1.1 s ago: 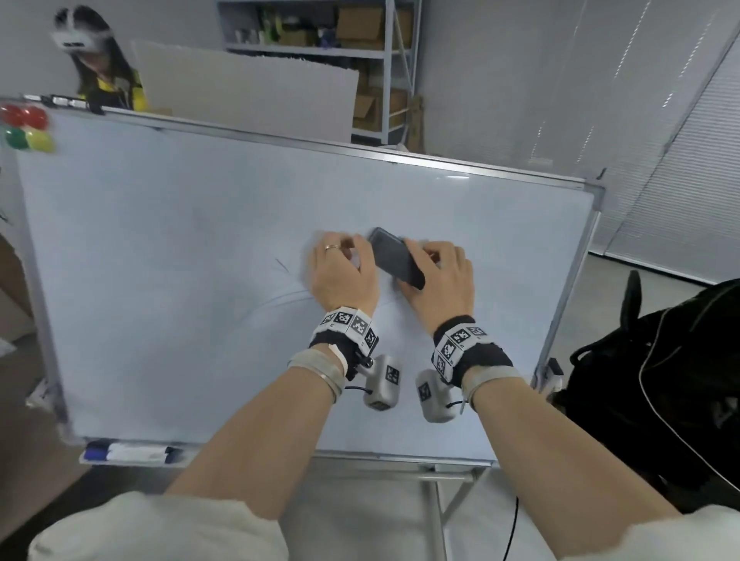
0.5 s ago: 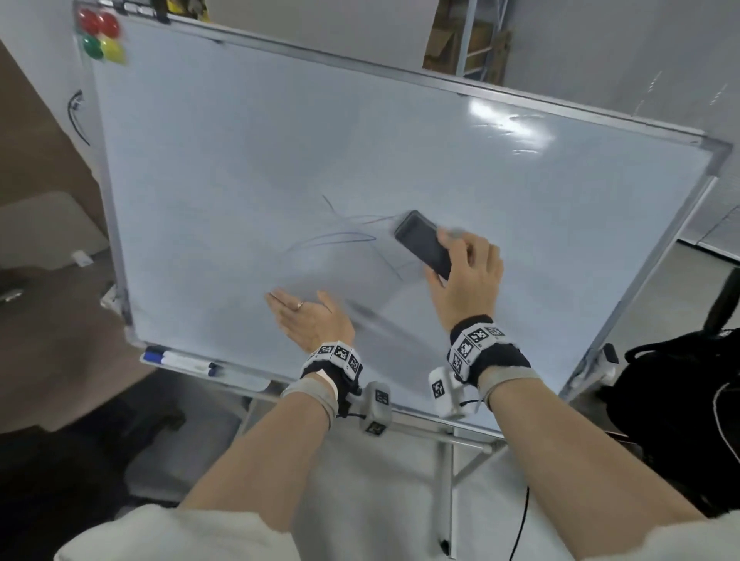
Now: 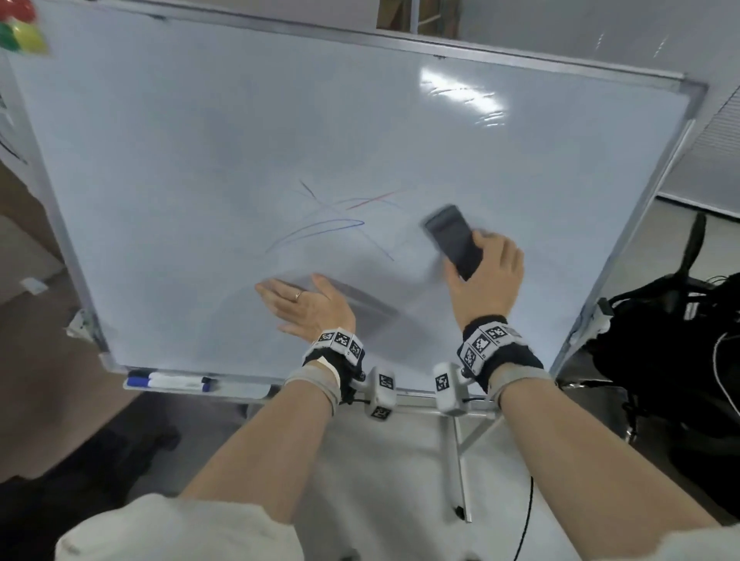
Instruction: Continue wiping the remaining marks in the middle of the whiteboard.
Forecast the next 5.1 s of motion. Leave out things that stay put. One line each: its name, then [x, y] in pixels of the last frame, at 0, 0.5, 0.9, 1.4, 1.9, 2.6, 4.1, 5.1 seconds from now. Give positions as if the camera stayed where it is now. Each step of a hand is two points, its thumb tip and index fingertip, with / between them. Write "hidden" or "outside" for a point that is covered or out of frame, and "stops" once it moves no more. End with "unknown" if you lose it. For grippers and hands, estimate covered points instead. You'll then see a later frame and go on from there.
dark gray whiteboard eraser: [454, 241] [476, 281] [349, 268] [339, 245] [354, 208] [260, 254] [344, 225] [261, 297]
left hand: [314, 275]/[270, 282] [303, 285]/[259, 287] [251, 252]/[203, 254] [234, 259]/[187, 262] [222, 252]/[177, 258] [186, 230]/[143, 233] [197, 239]/[140, 241] [173, 257]/[127, 256]
right hand: [450, 264]/[473, 244] [453, 295]/[487, 292] [346, 293]/[363, 265] [343, 269]/[357, 239] [349, 231]/[371, 205] [273, 277]/[273, 243] [333, 247]/[360, 230] [271, 321]/[271, 291]

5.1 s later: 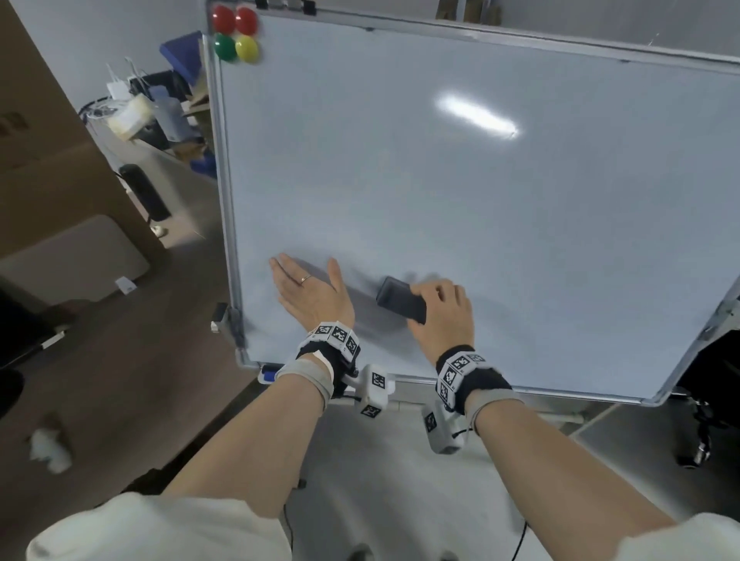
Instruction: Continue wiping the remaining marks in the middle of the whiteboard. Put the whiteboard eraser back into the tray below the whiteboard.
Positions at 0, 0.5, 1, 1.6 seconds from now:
dark gray whiteboard eraser: [404, 301] [311, 263] [293, 340] [392, 369]
left hand: [329, 260]/[282, 258] [229, 295]/[201, 277] [221, 324]/[185, 306] [279, 373]/[257, 367]
right hand: [413, 325]/[415, 295] [312, 289]/[323, 254] [303, 362]/[298, 332] [398, 381]/[400, 352]

